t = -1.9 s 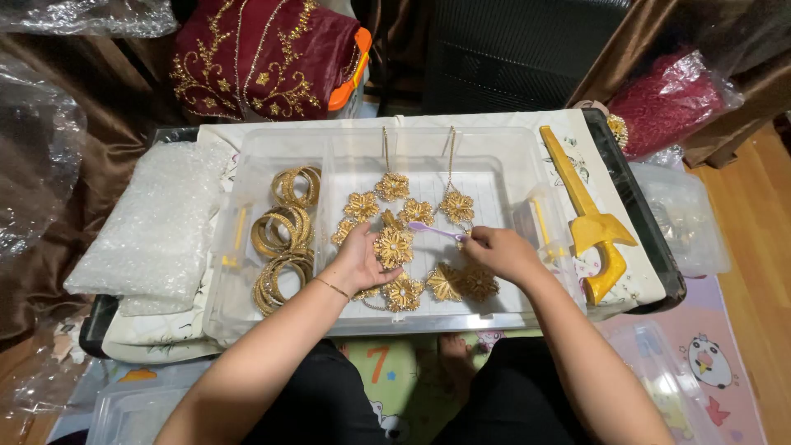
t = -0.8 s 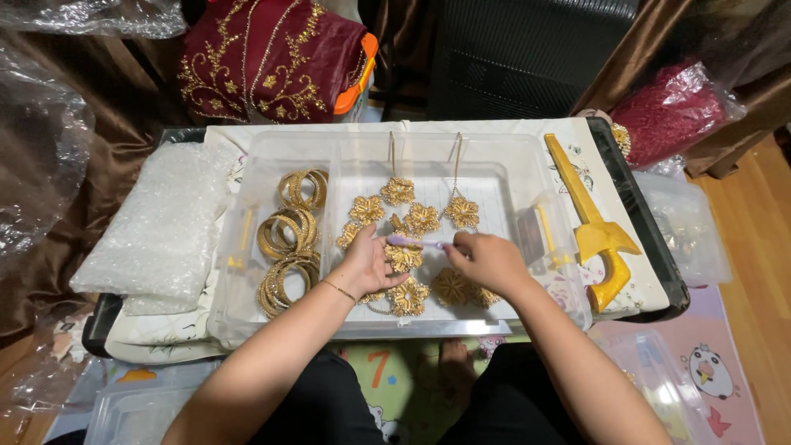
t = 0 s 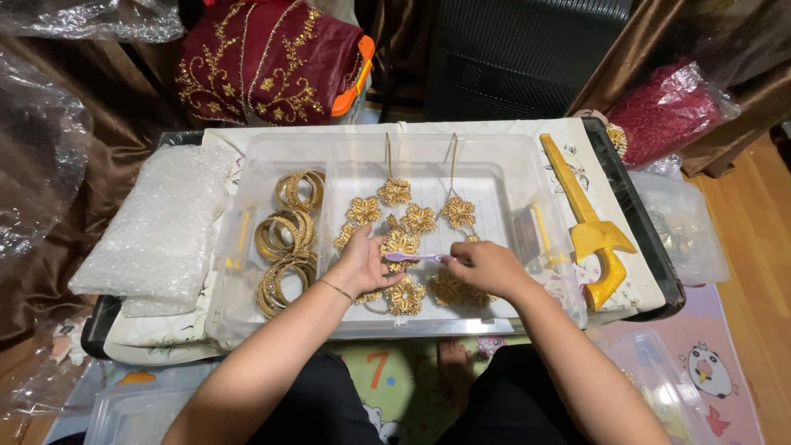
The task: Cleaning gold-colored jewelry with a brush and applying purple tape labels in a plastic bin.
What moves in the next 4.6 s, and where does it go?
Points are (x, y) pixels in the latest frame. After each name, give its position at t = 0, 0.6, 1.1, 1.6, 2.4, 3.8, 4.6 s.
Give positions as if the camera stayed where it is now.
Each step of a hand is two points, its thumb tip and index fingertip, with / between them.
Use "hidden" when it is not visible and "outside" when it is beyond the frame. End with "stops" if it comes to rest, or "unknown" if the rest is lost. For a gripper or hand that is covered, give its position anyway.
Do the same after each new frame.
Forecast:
purple toothbrush: (428, 257) (429, 262) (431, 261) (425, 262) (450, 253) (425, 245) (423, 247)
right hand: (448, 262)/(452, 264) (451, 264)/(457, 266) (454, 266)/(460, 267) (446, 267)/(453, 268) (467, 258)/(475, 256) (447, 251)/(455, 252) (445, 253)/(449, 253)

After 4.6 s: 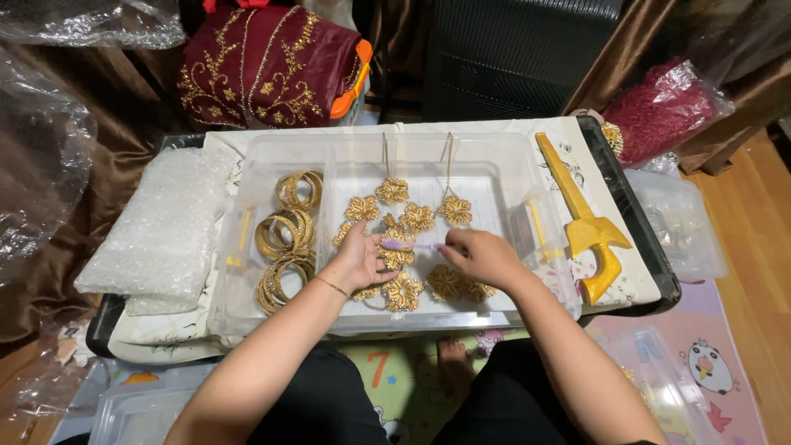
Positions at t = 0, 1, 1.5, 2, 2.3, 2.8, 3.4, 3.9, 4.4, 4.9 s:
purple toothbrush: (423, 246) (427, 257) (427, 253) (425, 261) (425, 265) (430, 246) (423, 254) (423, 248) (439, 245) (431, 238)
right hand: (444, 251)/(449, 252) (449, 261)/(452, 258) (449, 258)/(452, 255) (450, 265)/(450, 261) (449, 268)/(451, 264) (451, 252)/(455, 250) (444, 258)/(448, 257) (444, 253)/(449, 251) (460, 250)/(466, 247) (452, 247)/(457, 245)

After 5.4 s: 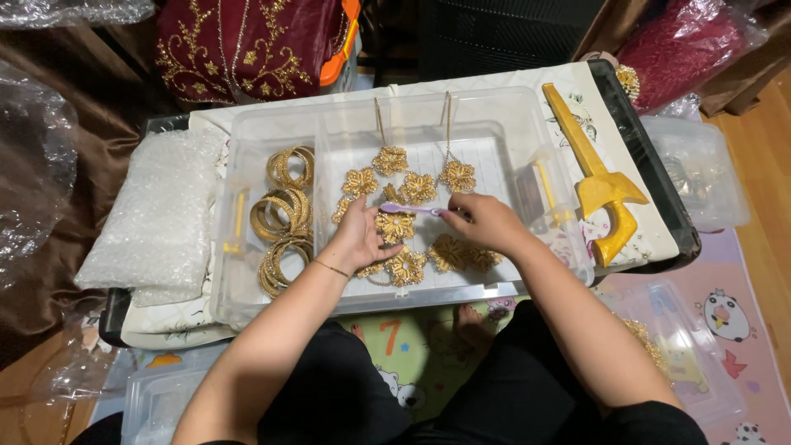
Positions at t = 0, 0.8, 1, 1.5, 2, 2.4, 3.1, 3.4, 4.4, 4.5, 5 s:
purple toothbrush: (423, 210) (428, 209) (436, 216) (427, 227) (452, 220) (447, 209) (429, 205) (429, 211) (424, 216) (428, 214) (431, 225)
right hand: (444, 216)/(451, 216) (452, 214)/(457, 213) (460, 221)/(463, 218) (450, 230)/(456, 225) (474, 225)/(481, 222) (470, 217)/(474, 214) (451, 217)/(458, 214) (451, 216)/(457, 214) (449, 219)/(453, 215) (451, 219)/(457, 215) (453, 229)/(457, 224)

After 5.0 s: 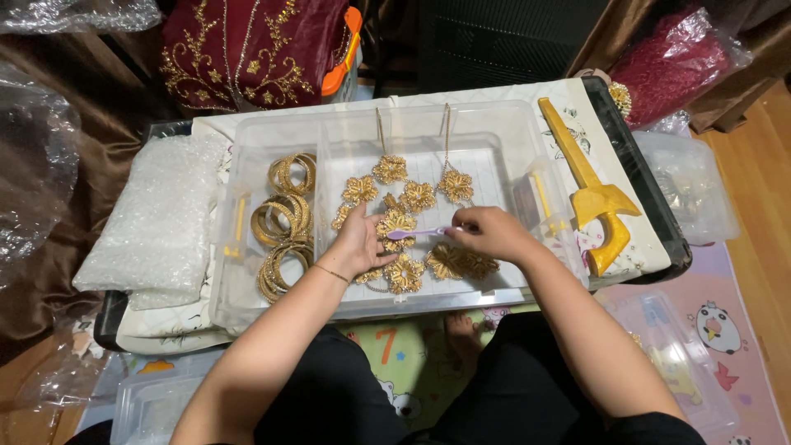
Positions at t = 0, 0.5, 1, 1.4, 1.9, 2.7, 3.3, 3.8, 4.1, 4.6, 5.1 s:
purple toothbrush: (431, 231) (434, 232) (434, 239) (435, 236) (433, 231) (432, 220) (425, 231) (434, 233) (446, 220) (450, 230) (451, 219)
right hand: (453, 236)/(457, 231) (455, 238)/(458, 233) (459, 237)/(460, 232) (459, 239)/(459, 235) (455, 235)/(459, 231) (455, 227)/(460, 227) (451, 236)/(451, 234) (458, 237)/(459, 236) (467, 228)/(469, 229) (478, 234)/(478, 233) (477, 227)/(478, 226)

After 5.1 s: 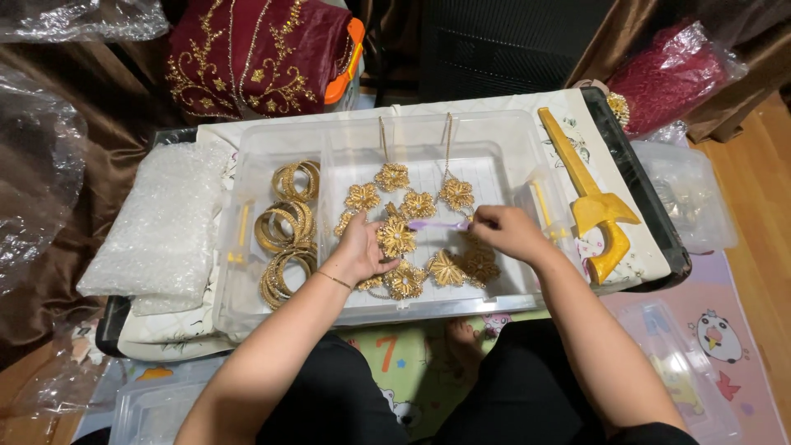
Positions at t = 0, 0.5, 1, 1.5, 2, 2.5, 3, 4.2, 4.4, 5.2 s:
purple toothbrush: (450, 225) (449, 227) (450, 217) (457, 219) (452, 215) (440, 211) (440, 211) (442, 199) (439, 197) (436, 203)
left hand: (362, 206)/(386, 221) (363, 210)/(387, 219) (364, 208)/(389, 219) (364, 208)/(390, 219) (366, 209)/(393, 217) (367, 206)/(392, 220) (366, 202)/(390, 218) (399, 225)/(392, 221) (400, 225)/(392, 220) (390, 238)/(377, 231)
right hand: (476, 232)/(476, 231) (473, 232)/(477, 232) (473, 224)/(477, 226) (478, 220)/(483, 224) (477, 217)/(481, 222) (467, 218)/(472, 219) (466, 218)/(471, 220) (468, 209)/(472, 211) stops

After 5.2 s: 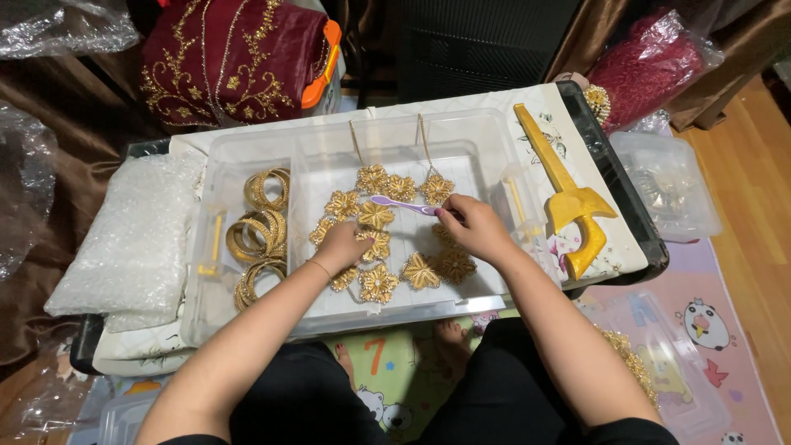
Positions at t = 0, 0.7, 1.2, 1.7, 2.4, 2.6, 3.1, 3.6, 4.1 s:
purple toothbrush: (413, 208) (416, 207) (420, 200) (335, 233) (302, 262) (342, 247) (453, 228) (456, 221) (448, 221)
gold flower necklace: (374, 244) (381, 220) (366, 241) (366, 241) (366, 241) (366, 241) (366, 241) (389, 243) (385, 240)
left hand: (371, 243)/(358, 237) (406, 248)/(396, 246) (355, 216)/(352, 214) (189, 262)/(186, 261) (149, 314)/(135, 313) (257, 295)/(240, 262) (405, 276)/(407, 260) (423, 299)/(434, 260) (414, 287)/(425, 248)
right hand: (441, 214)/(446, 216) (444, 214)/(448, 217) (445, 211)/(449, 212) (365, 240)/(368, 237) (335, 265)/(341, 261) (374, 254)/(379, 249) (482, 230)/(490, 230) (486, 222)/(491, 224) (476, 225)/(481, 226)

